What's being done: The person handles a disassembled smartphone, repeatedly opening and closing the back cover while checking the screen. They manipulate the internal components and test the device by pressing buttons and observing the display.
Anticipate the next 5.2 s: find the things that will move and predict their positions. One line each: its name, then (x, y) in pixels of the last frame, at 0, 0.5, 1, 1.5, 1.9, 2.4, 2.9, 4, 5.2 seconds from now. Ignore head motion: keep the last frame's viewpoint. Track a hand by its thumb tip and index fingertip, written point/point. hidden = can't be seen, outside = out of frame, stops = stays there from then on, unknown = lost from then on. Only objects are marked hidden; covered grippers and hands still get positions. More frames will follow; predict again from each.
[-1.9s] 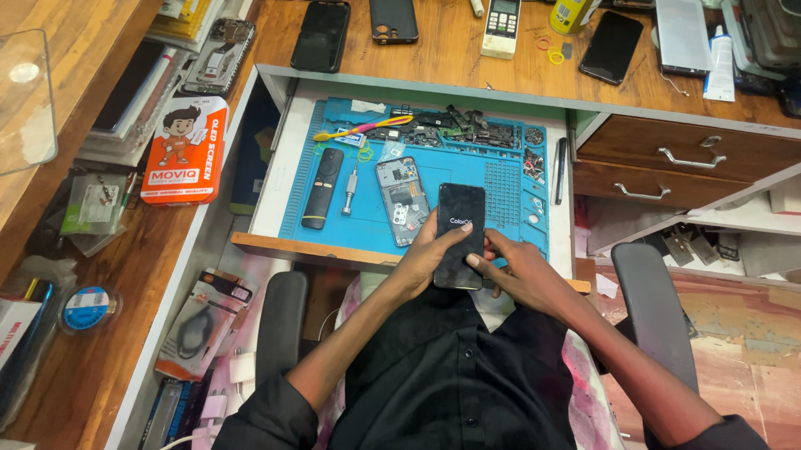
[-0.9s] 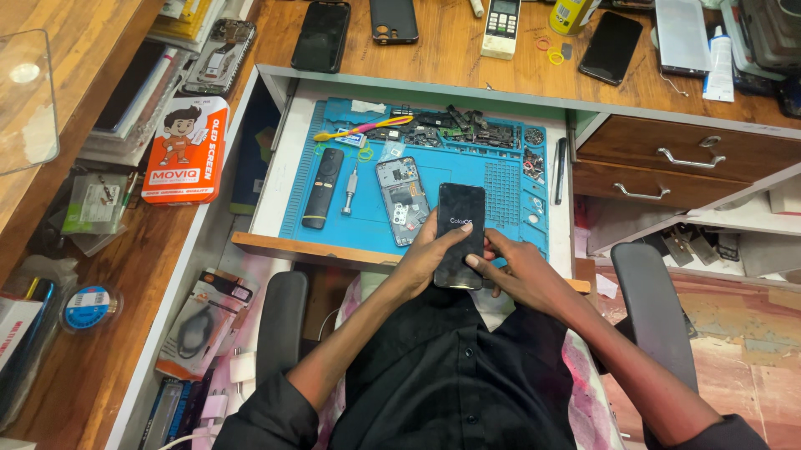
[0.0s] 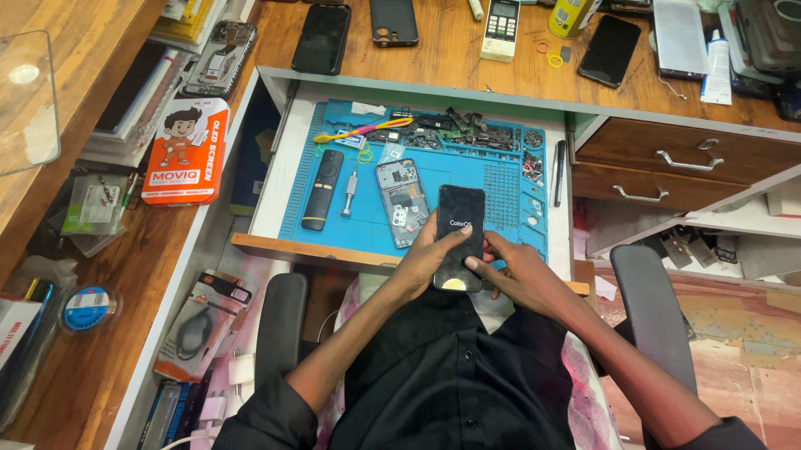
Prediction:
left hand: (466, 229)/(465, 211) (467, 229)/(466, 209) (467, 229)/(465, 209) (436, 207)/(464, 207) (434, 203)/(477, 222) (436, 203)/(473, 218) (436, 204)/(473, 219) (439, 205)/(470, 215) (452, 216)/(466, 206)
right hand: (467, 265)/(470, 236) (468, 266)/(469, 236) (467, 265)/(470, 236) (474, 256)/(475, 245) (467, 267)/(471, 231) (466, 267)/(470, 235) (466, 267)/(469, 235) (466, 266)/(469, 233) (478, 250)/(477, 232)

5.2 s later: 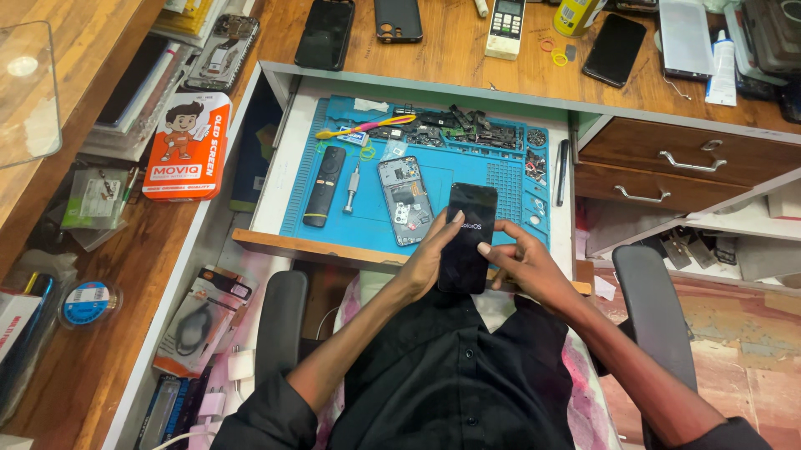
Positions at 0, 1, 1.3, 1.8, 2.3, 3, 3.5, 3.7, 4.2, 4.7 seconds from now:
black smartphone with open back: (467, 238) (475, 235) (475, 235) (479, 232) (483, 231) (481, 233) (468, 207) (464, 207) (463, 211) (456, 214)
small clear plastic bag: (394, 149) (394, 149) (394, 149) (400, 150) (404, 131) (413, 125) (425, 117) stops
left hand: (455, 216)/(470, 206) (442, 234)/(440, 201) (423, 238)/(433, 202) (403, 172)/(397, 158) (401, 142)/(393, 128) (439, 126)/(444, 112) (444, 176)/(487, 189) (434, 173)/(483, 183) (436, 177)/(479, 189) (435, 180)/(475, 194)
right hand: (481, 250)/(480, 232) (491, 232)/(491, 235) (492, 232)/(491, 235) (496, 229)/(496, 232) (500, 227)/(499, 232) (496, 230)/(496, 234) (490, 204)/(486, 210) (478, 202)/(472, 199) (473, 206)/(465, 191) (467, 210)/(458, 195)

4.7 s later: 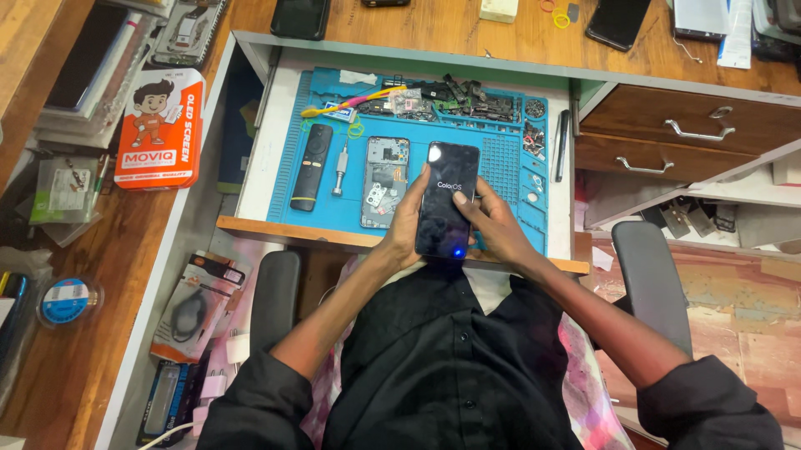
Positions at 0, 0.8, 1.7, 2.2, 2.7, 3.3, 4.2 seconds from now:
right hand: (458, 196)/(449, 179) (448, 211)/(455, 178) stops

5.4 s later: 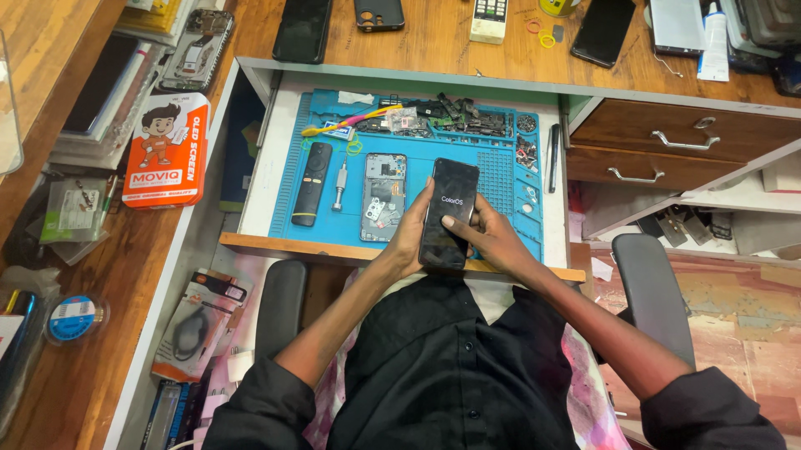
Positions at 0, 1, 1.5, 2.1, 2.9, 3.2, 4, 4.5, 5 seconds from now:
black smartphone with open back: (449, 215) (449, 214) (469, 197) (445, 213) (455, 226) (461, 228) (472, 226) (448, 227) (451, 230)
left hand: (426, 179)/(469, 199) (426, 179)/(468, 195) (452, 198)/(442, 165) (419, 202)/(470, 201) (459, 238)/(479, 190) (474, 252)/(475, 179) (479, 268)/(473, 184) (437, 236)/(473, 213) (448, 243)/(468, 177)
right hand: (446, 221)/(449, 203) (448, 222)/(449, 197) (479, 201)/(472, 191) (475, 206)/(477, 194) (478, 215)/(479, 205) (478, 216)/(481, 208) (478, 223)/(482, 208) (475, 215)/(468, 200) (477, 212)/(466, 208)

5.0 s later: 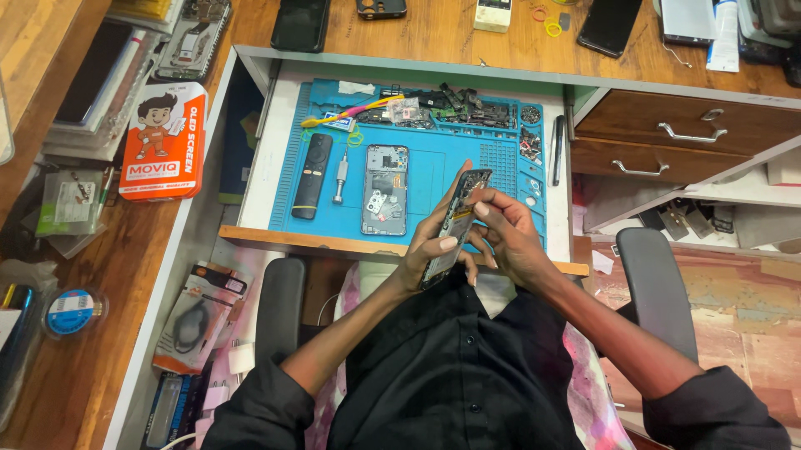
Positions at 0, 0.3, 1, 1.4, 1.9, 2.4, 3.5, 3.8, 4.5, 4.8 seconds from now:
black smartphone with open back: (456, 225) (456, 227) (460, 230) (454, 224) (452, 222) (445, 213) stops
left hand: (452, 238)/(473, 171) (453, 239)/(481, 194) (456, 243)/(484, 199) (452, 231)/(476, 189) (465, 229)/(420, 156) (478, 245)/(442, 160) (482, 255)/(454, 170) stops
right hand: (482, 207)/(471, 203) (480, 207)/(469, 202) (482, 211)/(476, 207) (475, 208)/(471, 198) (465, 227)/(462, 198) stops

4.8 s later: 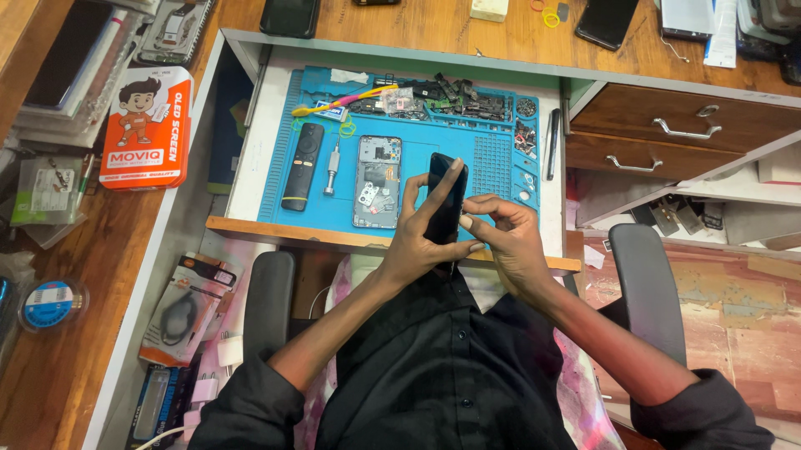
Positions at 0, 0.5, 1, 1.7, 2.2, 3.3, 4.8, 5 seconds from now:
black smartphone with open back: (446, 212) (444, 213) (444, 213) (444, 213) (444, 214) (443, 214) (453, 197) (454, 199)
left hand: (481, 257)/(456, 168) (480, 258)/(456, 168) (480, 257)/(456, 169) (481, 258)/(455, 169) (483, 257)/(456, 169) (481, 251)/(454, 164) (447, 198)/(390, 140) (434, 190)/(404, 138)
right hand: (466, 222)/(463, 213) (465, 222)/(462, 213) (465, 222)/(462, 213) (464, 222)/(462, 213) (465, 222)/(462, 213) (466, 221)/(465, 209) (449, 220)/(439, 228) (450, 219)/(438, 236)

